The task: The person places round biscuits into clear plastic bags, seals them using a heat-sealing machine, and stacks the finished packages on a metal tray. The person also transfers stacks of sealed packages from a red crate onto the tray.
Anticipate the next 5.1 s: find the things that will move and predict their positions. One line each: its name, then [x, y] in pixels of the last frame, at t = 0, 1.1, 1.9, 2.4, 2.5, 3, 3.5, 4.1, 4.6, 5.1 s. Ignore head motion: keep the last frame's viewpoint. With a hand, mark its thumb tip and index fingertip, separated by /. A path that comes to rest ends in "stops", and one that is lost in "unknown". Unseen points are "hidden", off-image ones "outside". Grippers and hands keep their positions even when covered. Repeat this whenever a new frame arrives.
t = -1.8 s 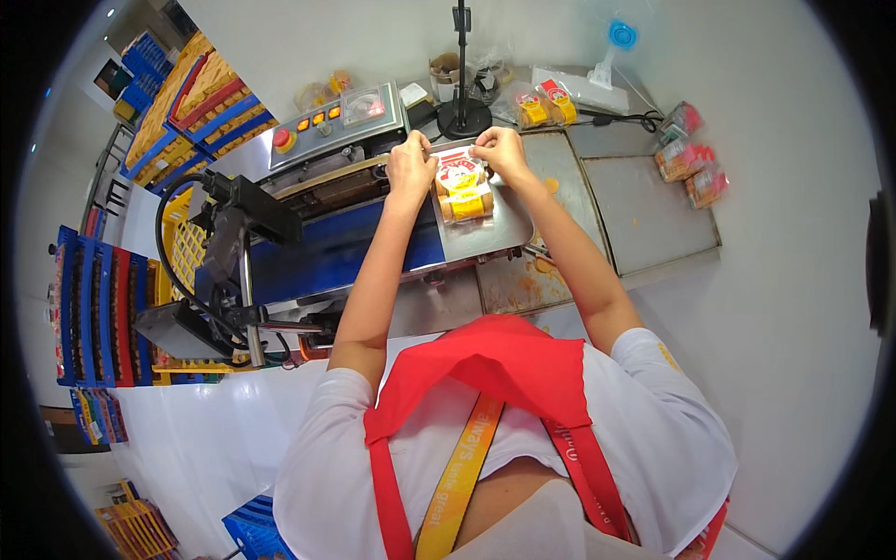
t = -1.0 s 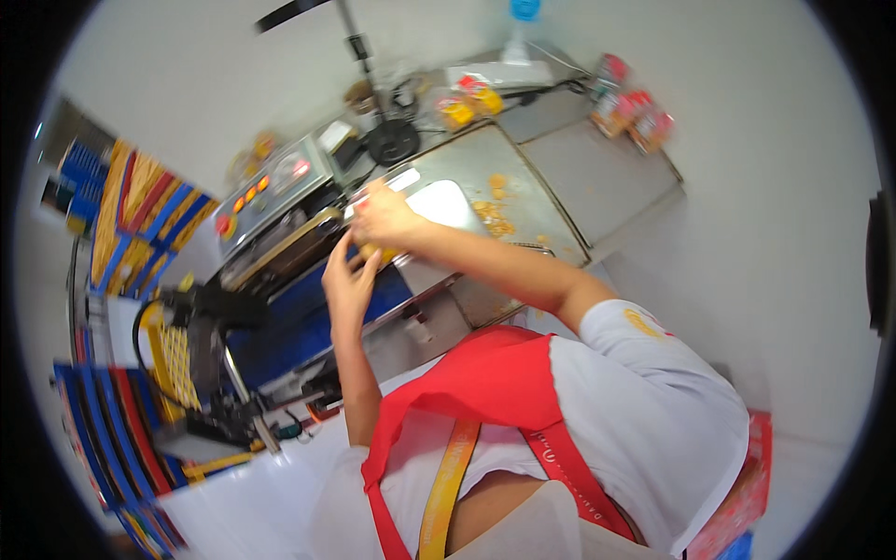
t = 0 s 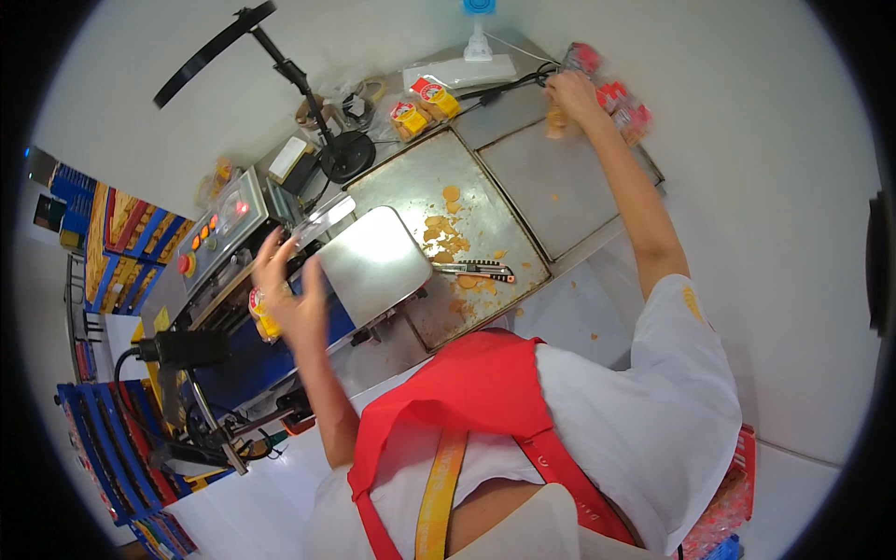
clear biscuit bag with red and yellow label: [561, 118] [337, 225] [346, 249] [347, 257] [349, 256] [355, 254] stops
left hand: [312, 262]/[290, 236] [333, 237]/[307, 219] [329, 236]/[328, 235] [320, 243]/[325, 234] [324, 242]/[327, 231] [327, 231]/[332, 228] [329, 225]/[330, 221] [334, 230]/[332, 226] [334, 225]/[336, 218] [336, 225]/[322, 215]
right hand: [546, 89]/[554, 90] [368, 223]/[380, 183] [367, 206]/[364, 205] [366, 207]/[359, 206] [363, 206]/[357, 204] [371, 202]/[369, 202] [372, 202]/[372, 200] [377, 202]/[376, 202] [377, 202]/[377, 201] [375, 200]/[372, 181]

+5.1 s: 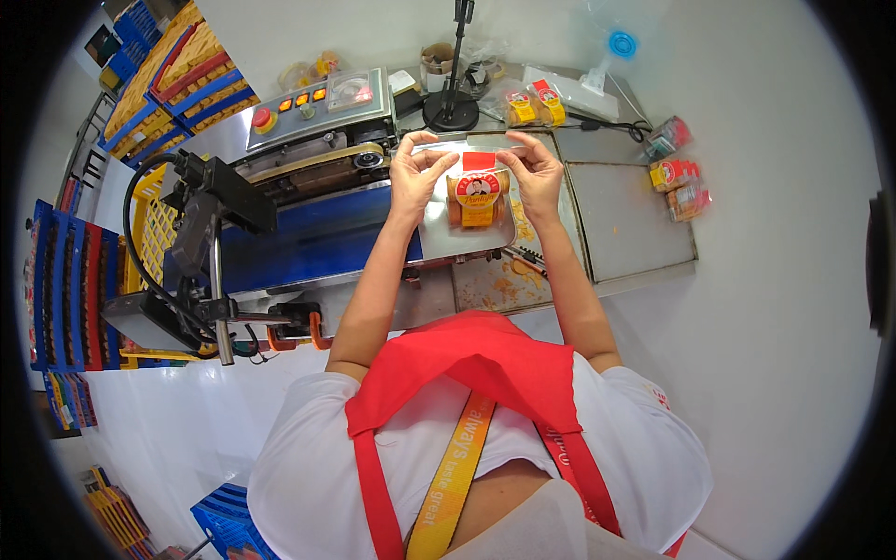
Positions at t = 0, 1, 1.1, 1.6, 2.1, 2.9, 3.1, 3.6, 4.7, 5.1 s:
clear biscuit bag with red and yellow label: [477, 189] [459, 171] [460, 171] [467, 178] [428, 189] [365, 198] [341, 207] [262, 230] stops
clear biscuit bag with red and yellow label: [675, 174] [675, 174] [675, 174] [675, 174] [675, 174] [675, 174] [675, 174] [656, 166] [518, 170] [487, 153]
left hand: [453, 156]/[443, 141] [417, 148]/[418, 143] [418, 149]/[418, 142] [423, 158]/[427, 146] [390, 221]/[386, 190] [389, 249]/[385, 224] [383, 259]/[383, 241] [480, 247]/[486, 233] [495, 144]/[501, 144] [456, 128]/[487, 134]
right hand: [502, 154]/[506, 137] [456, 142]/[459, 138] [456, 146]/[458, 142] [432, 163]/[433, 150] [389, 170]/[400, 162] [395, 162]/[399, 148] [595, 121]/[601, 121] [655, 151]/[659, 153] [542, 146]/[528, 151] [593, 104]/[558, 84]

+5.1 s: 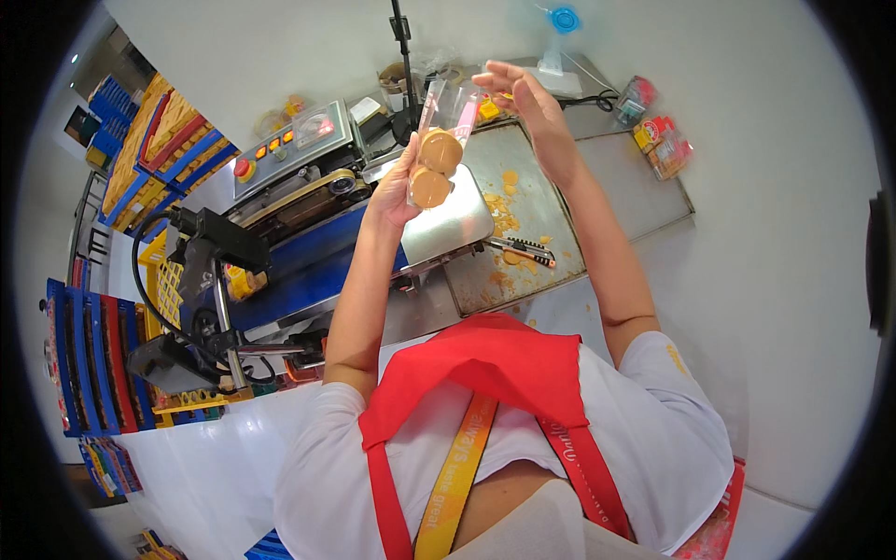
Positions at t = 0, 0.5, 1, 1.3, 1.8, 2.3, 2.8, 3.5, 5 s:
clear biscuit bag with red and yellow label: [440, 151] [440, 136] [469, 162] [489, 127] [501, 101] [495, 99] [495, 123] [488, 140] [433, 171]
left hand: [411, 136]/[441, 135] [410, 130]/[429, 120] [466, 148]/[449, 118] [465, 137]/[447, 88] [524, 116]/[486, 78] [511, 97]/[501, 93] [495, 114]/[477, 85] [493, 121]/[480, 106] [411, 165]/[407, 162]
right hand: [517, 78]/[487, 71] [475, 129]/[493, 91] [488, 141]/[481, 145] [520, 133]/[492, 137] [547, 129]/[530, 126] [527, 127]/[528, 102] [539, 123]/[520, 110] [525, 143]/[513, 123] [453, 153]/[454, 152]

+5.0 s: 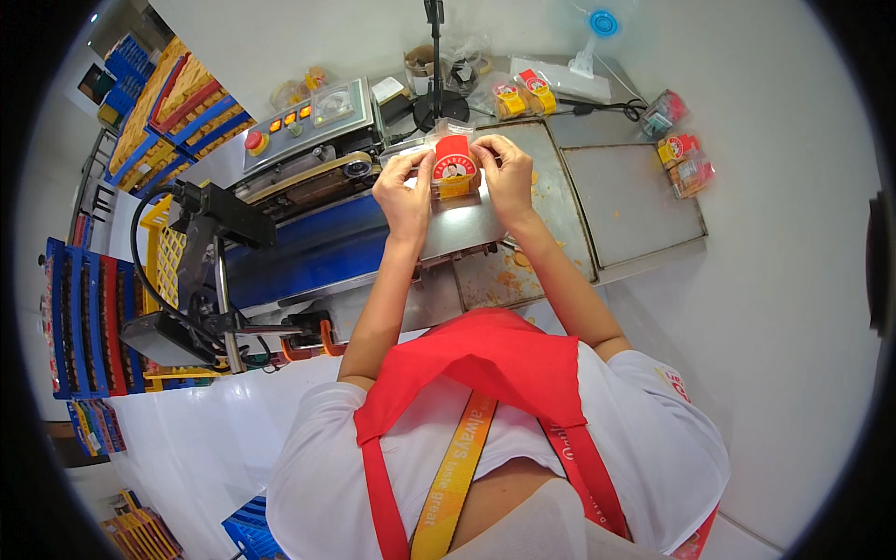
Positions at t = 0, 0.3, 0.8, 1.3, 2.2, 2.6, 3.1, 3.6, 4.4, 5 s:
clear biscuit bag with red and yellow label: [452, 164] [451, 168] [451, 177] [455, 196] [445, 175] [423, 193] [356, 211] [300, 232] stops
clear biscuit bag with red and yellow label: [692, 174] [692, 174] [692, 174] [692, 174] [692, 174] [692, 174] [692, 174] [688, 175] [530, 145] [467, 161]
left hand: [432, 157]/[427, 153] [425, 156]/[423, 151] [425, 153]/[427, 149] [414, 172]/[401, 151] [403, 152]/[408, 148] [399, 208]/[388, 184] [437, 246]/[440, 219] [476, 361]/[485, 347] [508, 136]/[512, 118] [435, 146]/[469, 139]
right hand: [476, 149]/[477, 147] [477, 150]/[474, 150] [473, 149]/[470, 148] [471, 163]/[485, 145] [432, 154]/[436, 149] [389, 175]/[395, 162] [467, 134]/[464, 125] [694, 175]/[697, 171] [557, 112]/[551, 60] [519, 83]/[530, 45]

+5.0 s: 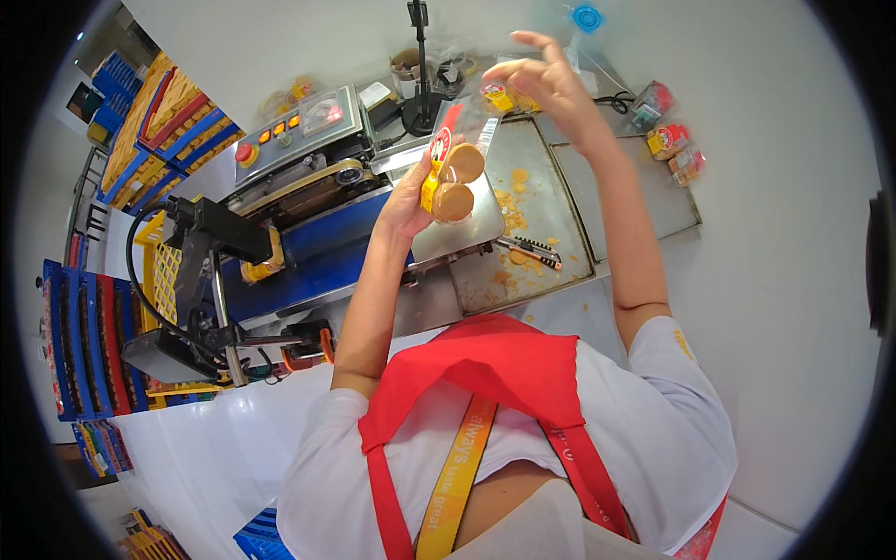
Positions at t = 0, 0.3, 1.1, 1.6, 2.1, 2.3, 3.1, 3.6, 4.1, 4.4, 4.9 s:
clear biscuit bag with red and yellow label: [456, 164] [447, 155] [438, 171] [437, 178] [436, 184] [436, 193] [428, 179] [392, 202] [339, 217] [312, 230] [286, 243]
clear biscuit bag with red and yellow label: [686, 165] [686, 165] [686, 165] [686, 165] [686, 165] [686, 165] [686, 165] [686, 165] [686, 165] [687, 160] [644, 125]
left hand: [424, 150]/[457, 141] [418, 152]/[428, 128] [416, 169]/[412, 159] [407, 166]/[409, 159] [407, 172]/[406, 168] [403, 183]/[392, 180] [391, 159]/[393, 154] [383, 221]/[371, 198] [390, 227]/[360, 196] [369, 239]/[338, 207] [525, 187]/[520, 133]
right hand: [504, 82]/[512, 44] [490, 106]/[511, 56] [461, 156]/[461, 148] [453, 153]/[452, 151] [455, 164]/[455, 161] [454, 173]/[458, 168] [425, 147]/[428, 144] [367, 188]/[378, 174] [532, 123]/[532, 116] [690, 157]/[694, 155] [642, 106]/[643, 111]

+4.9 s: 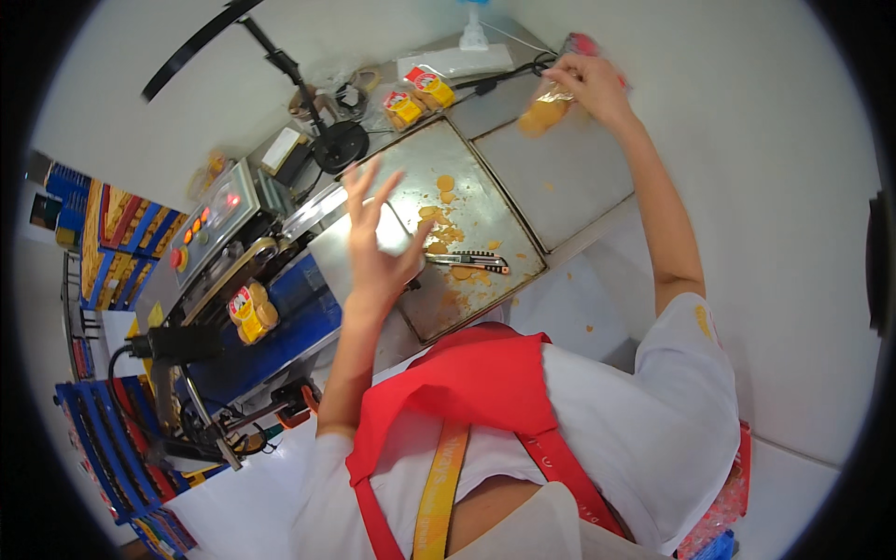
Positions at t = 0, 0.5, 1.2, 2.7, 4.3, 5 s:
clear biscuit bag with red and yellow label: [547, 106] [331, 228] [314, 232] [318, 262] [312, 259] [309, 263]
left hand: [423, 223]/[395, 172] [344, 181]/[371, 167] [328, 236]/[307, 220] [307, 231]/[307, 222] stops
right hand: [551, 75]/[556, 79] [379, 147]/[393, 145] [359, 217]/[364, 186] [347, 209]/[348, 206] stops

